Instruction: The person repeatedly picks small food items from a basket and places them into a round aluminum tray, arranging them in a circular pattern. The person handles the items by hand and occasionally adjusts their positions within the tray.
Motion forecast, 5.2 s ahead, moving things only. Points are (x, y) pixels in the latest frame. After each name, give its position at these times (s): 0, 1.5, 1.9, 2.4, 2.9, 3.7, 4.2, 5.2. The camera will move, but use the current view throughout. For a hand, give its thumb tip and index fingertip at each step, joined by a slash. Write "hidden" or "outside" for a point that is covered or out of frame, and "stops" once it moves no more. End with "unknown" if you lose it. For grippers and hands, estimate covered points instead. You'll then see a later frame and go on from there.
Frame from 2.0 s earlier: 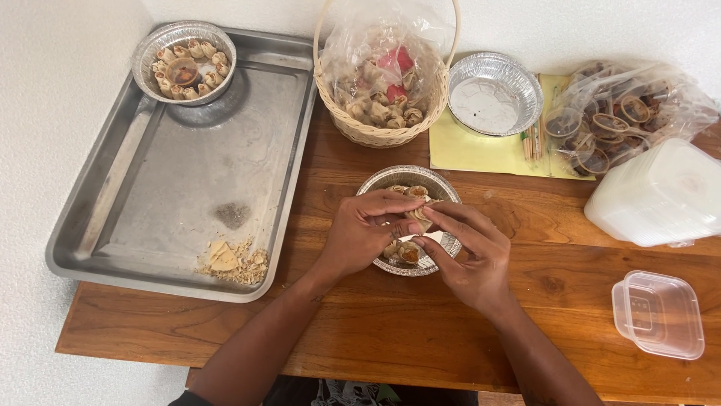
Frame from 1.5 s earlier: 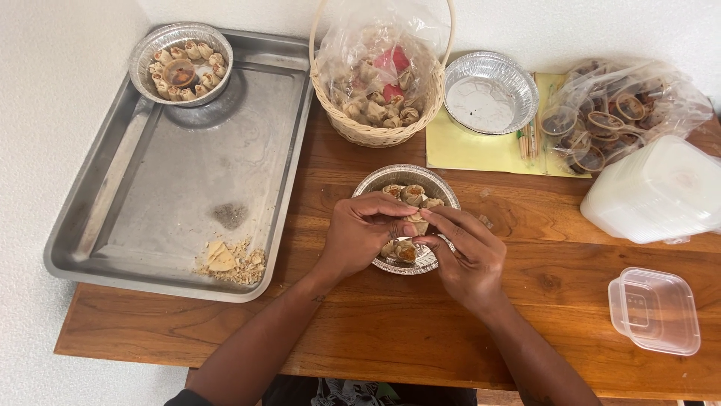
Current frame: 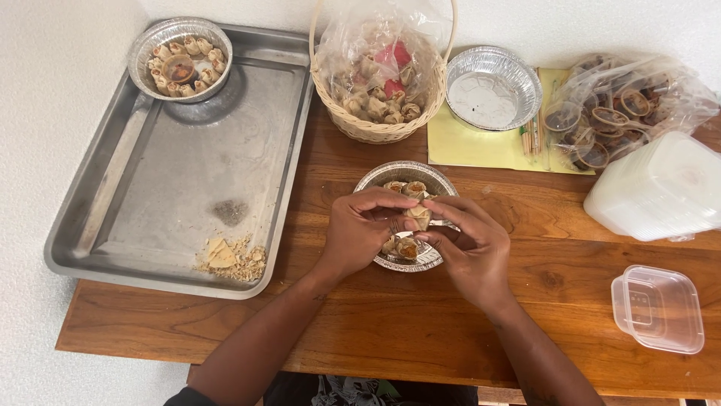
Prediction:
small folded dumpling: (418, 217) (425, 216) (423, 216) (423, 218) (421, 216) (421, 212) (432, 201) (418, 218)
right hand: (417, 233)/(429, 201) (424, 225)/(430, 208) (422, 227)/(431, 206) (423, 223)/(430, 208) (420, 222)/(421, 214) (427, 220)/(430, 201) (434, 211)/(440, 196) (426, 222)/(427, 219)

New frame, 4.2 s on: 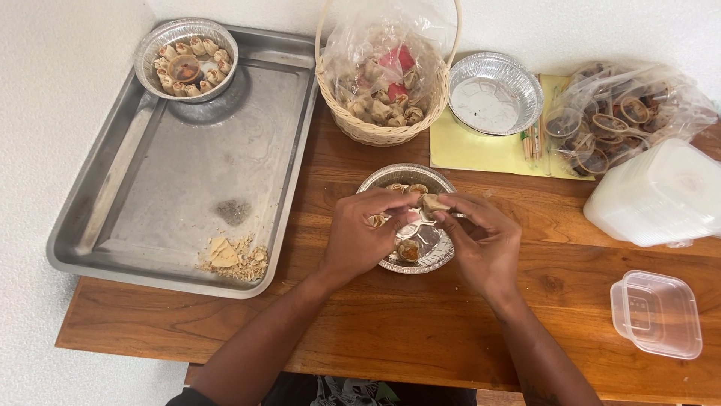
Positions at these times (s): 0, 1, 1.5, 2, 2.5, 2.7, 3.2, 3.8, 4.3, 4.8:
small folded dumpling: (435, 203) (421, 219) (442, 204) hidden hidden hidden (425, 247) stops
left hand: (421, 217)/(420, 196) (413, 216)/(420, 204) (379, 188)/(385, 177) (381, 230)/(396, 209) (387, 222)/(399, 212) (385, 215)/(394, 208) (384, 212)/(393, 201) (402, 262)/(407, 240) (393, 242)/(402, 230) (374, 208)/(391, 202)
right hand: (437, 213)/(443, 198) (429, 224)/(430, 220) (447, 207)/(448, 200) (433, 230)/(425, 232) (431, 250)/(424, 249) (428, 253)/(423, 252) (431, 239)/(427, 236) (441, 223)/(434, 219) (459, 214)/(441, 196) (435, 221)/(418, 189)

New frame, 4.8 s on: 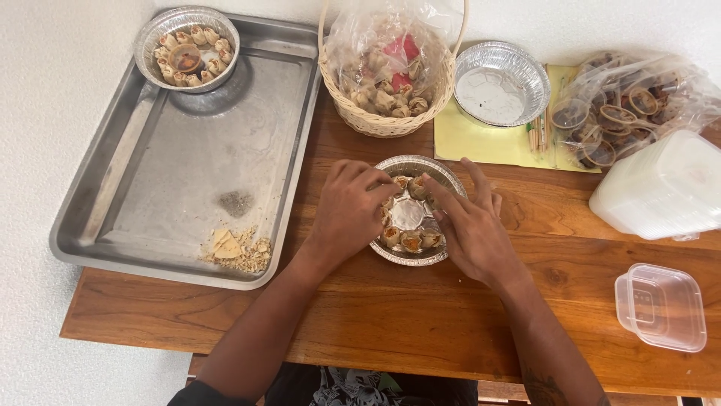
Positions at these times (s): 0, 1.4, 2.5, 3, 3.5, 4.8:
small folded dumpling: hidden hidden hidden (427, 74) (438, 197) (425, 206)
left hand: (379, 200)/(395, 194) (404, 210)/(425, 197) (380, 198)/(397, 175) (376, 195)/(388, 164) (422, 217)/(415, 172) (421, 218)/(421, 178)
right hand: (440, 213)/(423, 180) (447, 201)/(420, 206) (389, 72)/(394, 59) (394, 68)/(413, 54) (436, 207)/(445, 172) (431, 218)/(435, 189)

